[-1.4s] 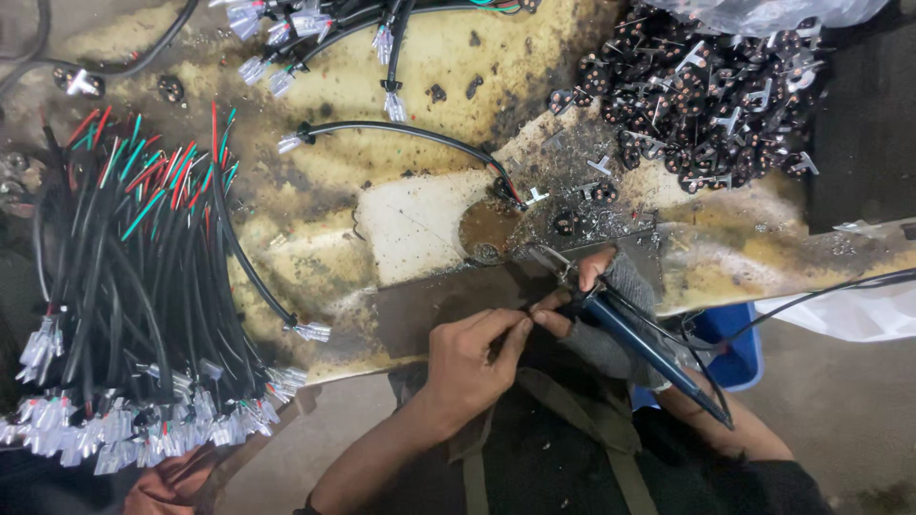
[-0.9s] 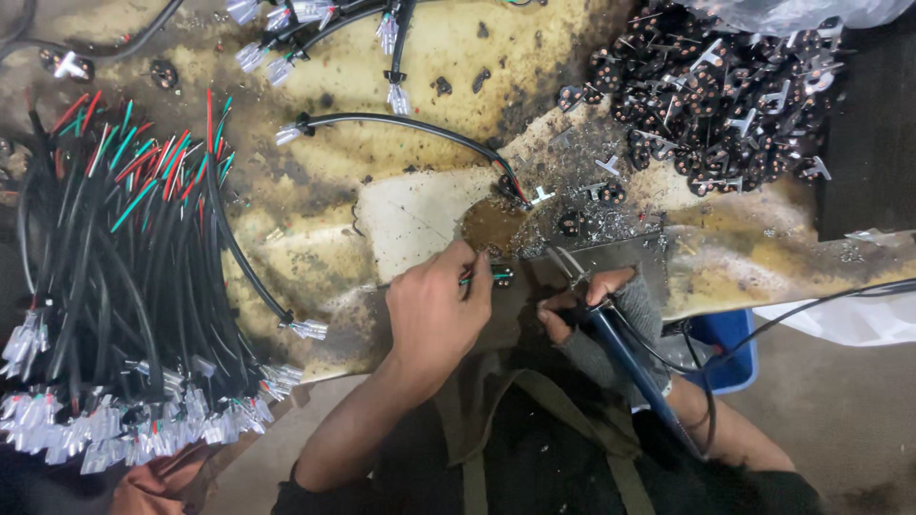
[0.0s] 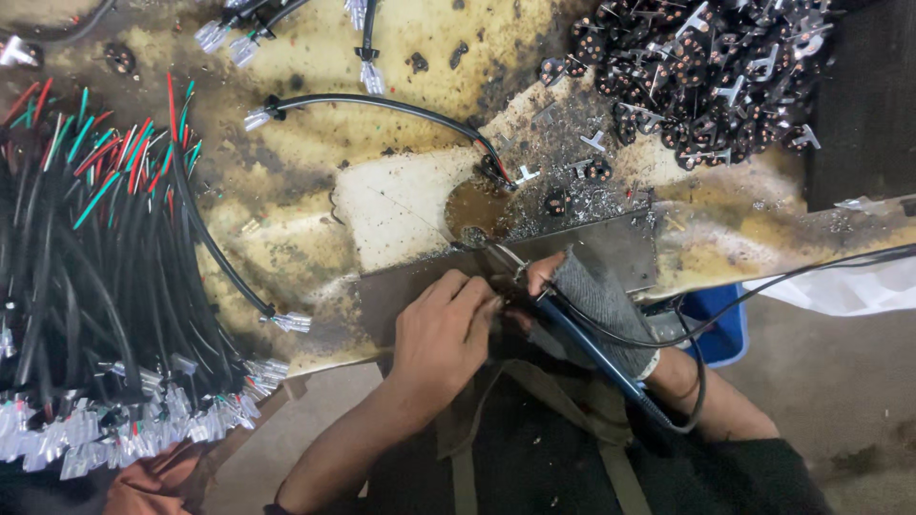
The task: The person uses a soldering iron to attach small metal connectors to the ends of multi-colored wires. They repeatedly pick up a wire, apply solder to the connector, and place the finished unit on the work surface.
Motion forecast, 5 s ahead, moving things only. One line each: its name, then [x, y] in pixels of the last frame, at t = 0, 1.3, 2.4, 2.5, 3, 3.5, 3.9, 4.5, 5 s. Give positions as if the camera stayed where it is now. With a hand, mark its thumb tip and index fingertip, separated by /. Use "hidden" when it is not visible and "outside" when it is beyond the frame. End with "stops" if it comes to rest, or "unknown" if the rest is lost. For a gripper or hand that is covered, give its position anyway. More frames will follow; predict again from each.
blue soldering iron: [575, 332] [608, 377] [618, 379] [630, 368] [619, 375] [604, 248] [591, 299] [602, 304] [583, 316]
black cable with colored wires: [472, 315] [483, 306] stops
small black connector with metal tab: [557, 203] [557, 203] [557, 203] [557, 203] [557, 203] [565, 197] [552, 223] [534, 259] [521, 287]
left hand: [490, 306]/[484, 301] [505, 300]/[488, 299] [503, 295]/[489, 295] stops
right hand: [551, 281]/[537, 300] [563, 329]/[570, 331] [571, 328]/[579, 339] [568, 325]/[574, 337] [571, 313]/[579, 302] [561, 204]/[578, 188] [585, 267]/[559, 237] [533, 275]/[577, 242] [523, 290]/[553, 269]

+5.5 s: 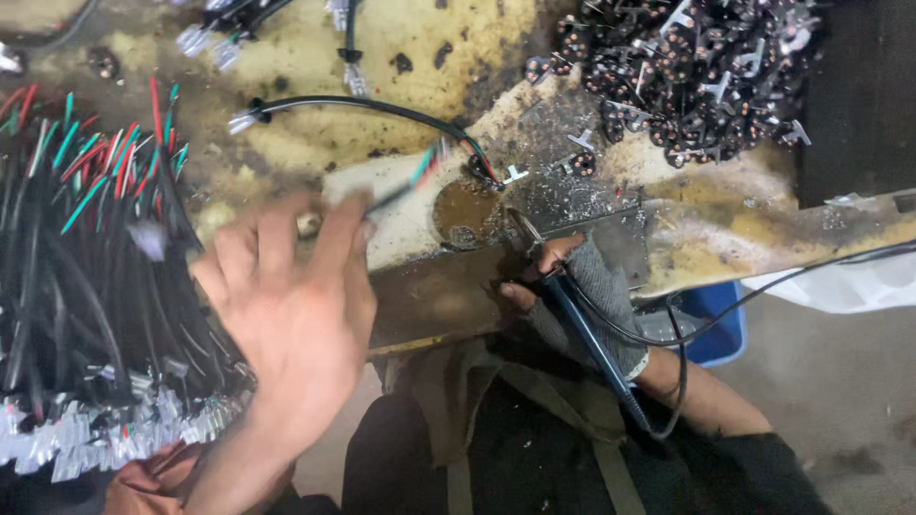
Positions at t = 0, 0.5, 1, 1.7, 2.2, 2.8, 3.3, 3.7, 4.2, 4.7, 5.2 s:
blue soldering iron: [580, 323] [567, 322] [613, 317] [629, 307] [609, 314] [588, 328] [588, 331] [553, 343] [613, 377] [639, 369] [632, 386]
black cable with colored wires: [351, 219] [240, 91] stops
black cable with colored wires: [172, 200] [193, 255] [354, 268] [486, 350] [457, 330] [450, 333] [446, 320] [437, 279] [449, 318] stops
small black connector with metal tab: [447, 146] [382, 39] [382, 39] [382, 39] [382, 39] [382, 39] hidden hidden hidden hidden hidden
small black connector with metal tab: [515, 280] [492, 284] [496, 286] [496, 286] [496, 286] [496, 286] [496, 286] [496, 291] [495, 299] stops
left hand: [359, 252]/[353, 214] [201, 283]/[198, 306] [342, 312]/[332, 301] [465, 382]/[464, 357] [486, 316]/[485, 300] [491, 318]/[486, 307] [481, 301]/[467, 293] [466, 265]/[450, 267] [489, 306]/[476, 301] stops
right hand: [510, 289]/[550, 269] [511, 298]/[542, 273] [557, 297]/[573, 273] [550, 281]/[592, 255] [523, 297]/[566, 262] [508, 294]/[523, 282] [514, 300]/[540, 286] [528, 325]/[530, 299] [554, 339]/[563, 332] [574, 321]/[576, 331] [572, 334]/[579, 336]

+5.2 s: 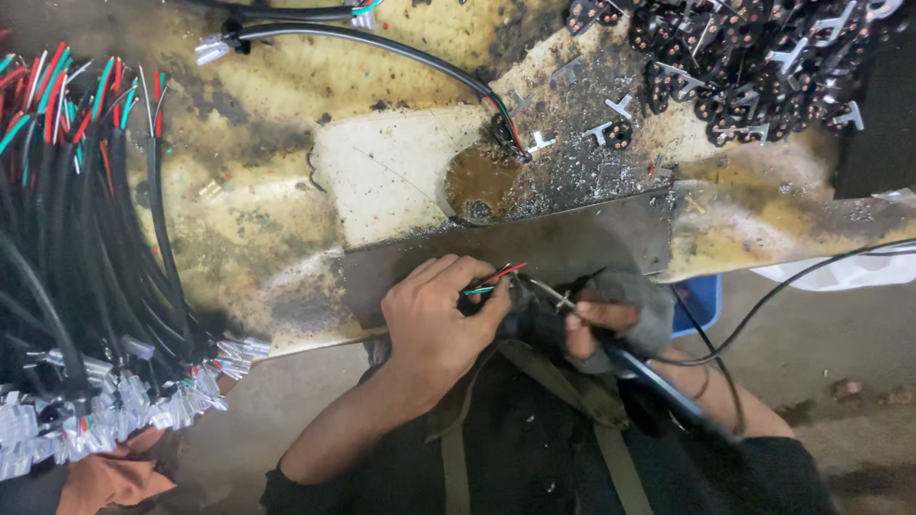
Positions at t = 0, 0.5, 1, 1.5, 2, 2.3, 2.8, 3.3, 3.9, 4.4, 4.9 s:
blue soldering iron: [630, 363] [622, 369] [611, 369] [614, 339] [578, 318] [584, 317] [617, 308] [615, 300] [594, 320] [563, 329] [571, 317]
black cable with colored wires: [469, 299] [472, 298] [476, 297] [476, 297] [479, 297] [481, 294] [490, 290] [479, 312] [440, 259] [461, 302] [451, 309]
small black connector with metal tab: [510, 276] [510, 276] [510, 276] [511, 275] [514, 270] [515, 267] [517, 263] [520, 285] [482, 239] [502, 271] [499, 276]
left hand: [500, 280]/[487, 277] [502, 278]/[488, 275] [503, 281]/[490, 277] [504, 282]/[490, 275] [498, 294]/[487, 274] [503, 293]/[491, 269] [509, 276]/[502, 268] [506, 293]/[499, 283] [460, 220]/[448, 235] [483, 267]/[481, 273] [487, 294]/[486, 292]
right hand: [572, 309]/[578, 311] [580, 312]/[585, 313] [577, 314]/[584, 318] [570, 329]/[585, 296] [538, 295]/[554, 271] [524, 284]/[533, 276] [534, 272]/[542, 265] [526, 274]/[568, 247] [514, 273]/[515, 269] [527, 309]/[534, 280] [513, 293]/[534, 275]

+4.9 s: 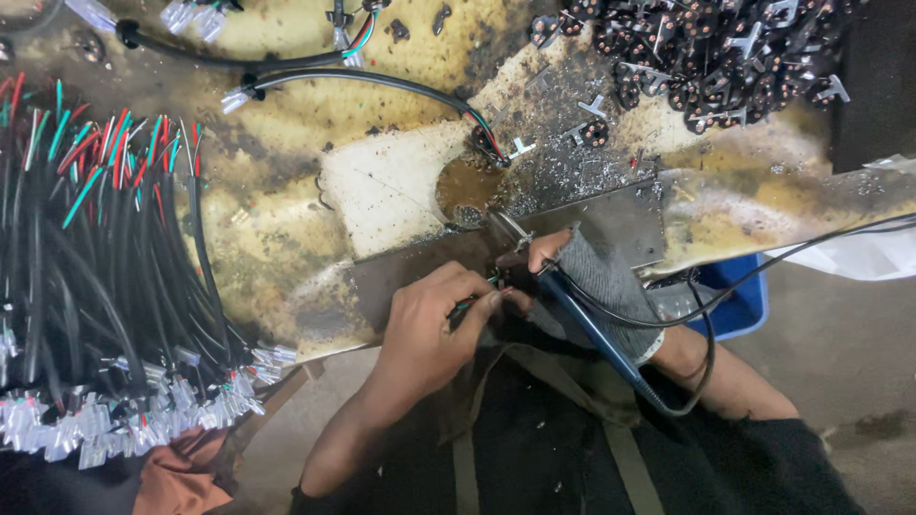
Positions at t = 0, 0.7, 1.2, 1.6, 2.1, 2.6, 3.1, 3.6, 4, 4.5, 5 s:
blue soldering iron: [578, 315] [584, 321] [619, 366] [648, 351] [643, 356] [630, 351] [641, 356] [606, 354] [672, 139] [659, 136] [617, 270]
black cable with colored wires: [458, 312] [478, 302] [491, 308] [496, 304] [498, 305] [498, 305] [500, 308] [501, 314] [497, 299] stops
small black connector with metal tab: [499, 278] [509, 279] [511, 275] [514, 272] [517, 273] [515, 272] [518, 273] [521, 281] [516, 270] stops
left hand: [491, 296]/[490, 294] [498, 282]/[491, 283] [507, 282]/[492, 292] [510, 280]/[494, 288] [510, 282]/[495, 291] [511, 281]/[496, 290] [513, 282]/[498, 292] [513, 287]/[501, 294] [510, 279]/[495, 287] stops
right hand: [521, 295]/[537, 276] [522, 294]/[541, 270] [585, 314]/[594, 325] [579, 303]/[586, 313] [576, 308]/[586, 300] [592, 307]/[599, 309] [587, 305]/[603, 316] [573, 317]/[587, 311] [658, 96]/[668, 87] [653, 77]/[633, 60] [625, 257]/[585, 211]

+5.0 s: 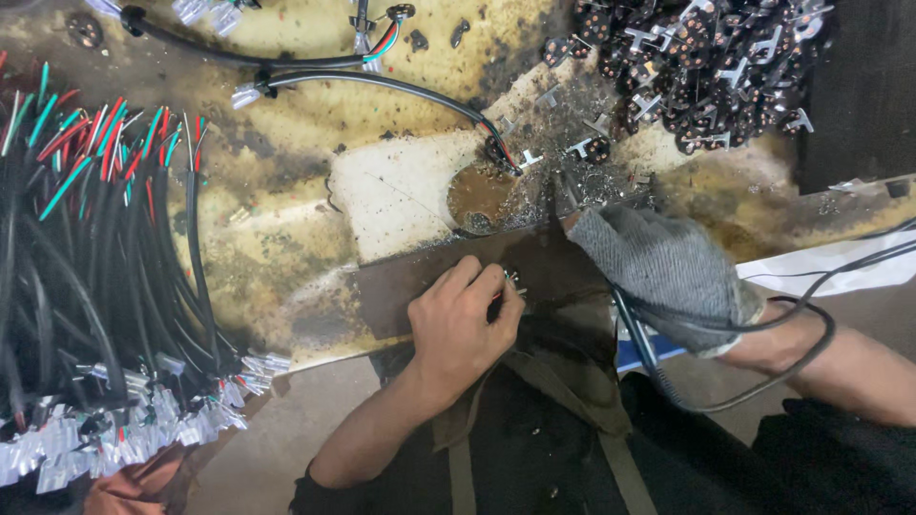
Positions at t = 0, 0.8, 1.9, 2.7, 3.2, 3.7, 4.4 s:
blue soldering iron: [608, 279] [598, 324] [576, 307] [619, 298] [631, 288] [613, 298] [603, 303]
black cable with colored wires: [495, 305] [498, 300] [356, 34] stops
black cable with colored wires: [195, 253] [195, 253] [192, 247] [477, 315] [491, 321] [492, 315] [494, 301]
small black connector with metal tab: [512, 278] [510, 275] [506, 70] stops
small black connector with metal tab: hidden [532, 271] [519, 258] stops
left hand: [512, 283]/[496, 293] [512, 285]/[501, 289] [218, 261]/[194, 279] [509, 302]/[509, 317] [504, 305]/[521, 293] [512, 286]/[502, 279] [502, 291]/[499, 279]
right hand: [615, 268]/[580, 222] [535, 284]/[563, 256] [510, 270]/[550, 251] [523, 275]/[558, 253] [532, 280]/[577, 233] [520, 282]/[559, 245] [509, 271]/[541, 251]

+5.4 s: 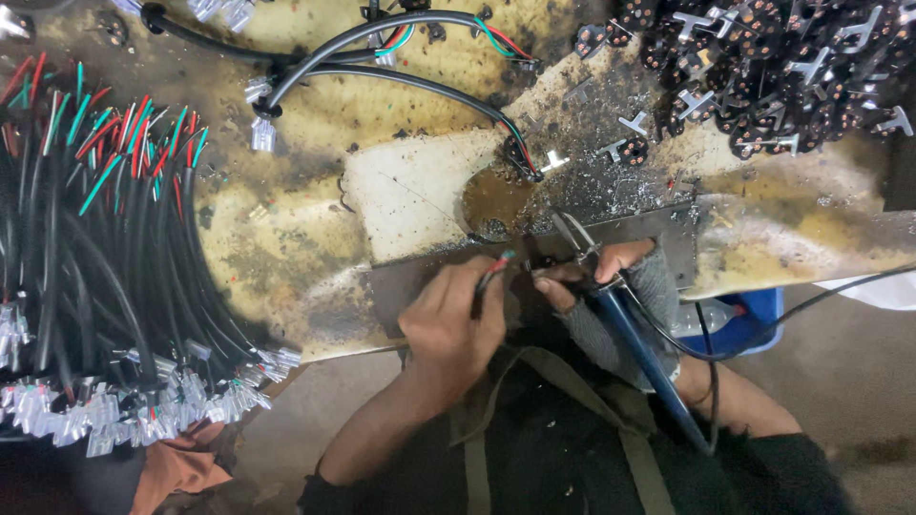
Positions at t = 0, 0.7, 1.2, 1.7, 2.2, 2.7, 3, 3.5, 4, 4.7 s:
blue soldering iron: [634, 339] [635, 342] [669, 368] [674, 370] [674, 380] [661, 390] [659, 355] [644, 323] [637, 321] [635, 322]
black cable with colored wires: [479, 293] [489, 312] [507, 309] [514, 308] [520, 304] [522, 304] [520, 301] [521, 299] [506, 304] [502, 320]
small black connector with metal tab: [540, 265] [544, 288] [544, 288] [544, 288] [544, 288] [544, 288] [544, 288] [546, 284] [547, 276] [543, 288]
left hand: [497, 272]/[487, 261] [519, 299]/[515, 285] [531, 300]/[523, 279] [539, 301]/[529, 278] [543, 302]/[530, 278] [544, 298]/[531, 276] [544, 300]/[531, 276] [538, 294]/[528, 271] [533, 297]/[527, 273] [539, 296]/[532, 290]
right hand: [545, 280]/[556, 273] [573, 314]/[612, 277] [601, 309]/[609, 321] [610, 307]/[620, 306] [621, 326]/[629, 323] [620, 315]/[623, 325] [608, 329]/[641, 296] [575, 296]/[601, 277] [568, 291]/[589, 278] [543, 289]/[558, 278]

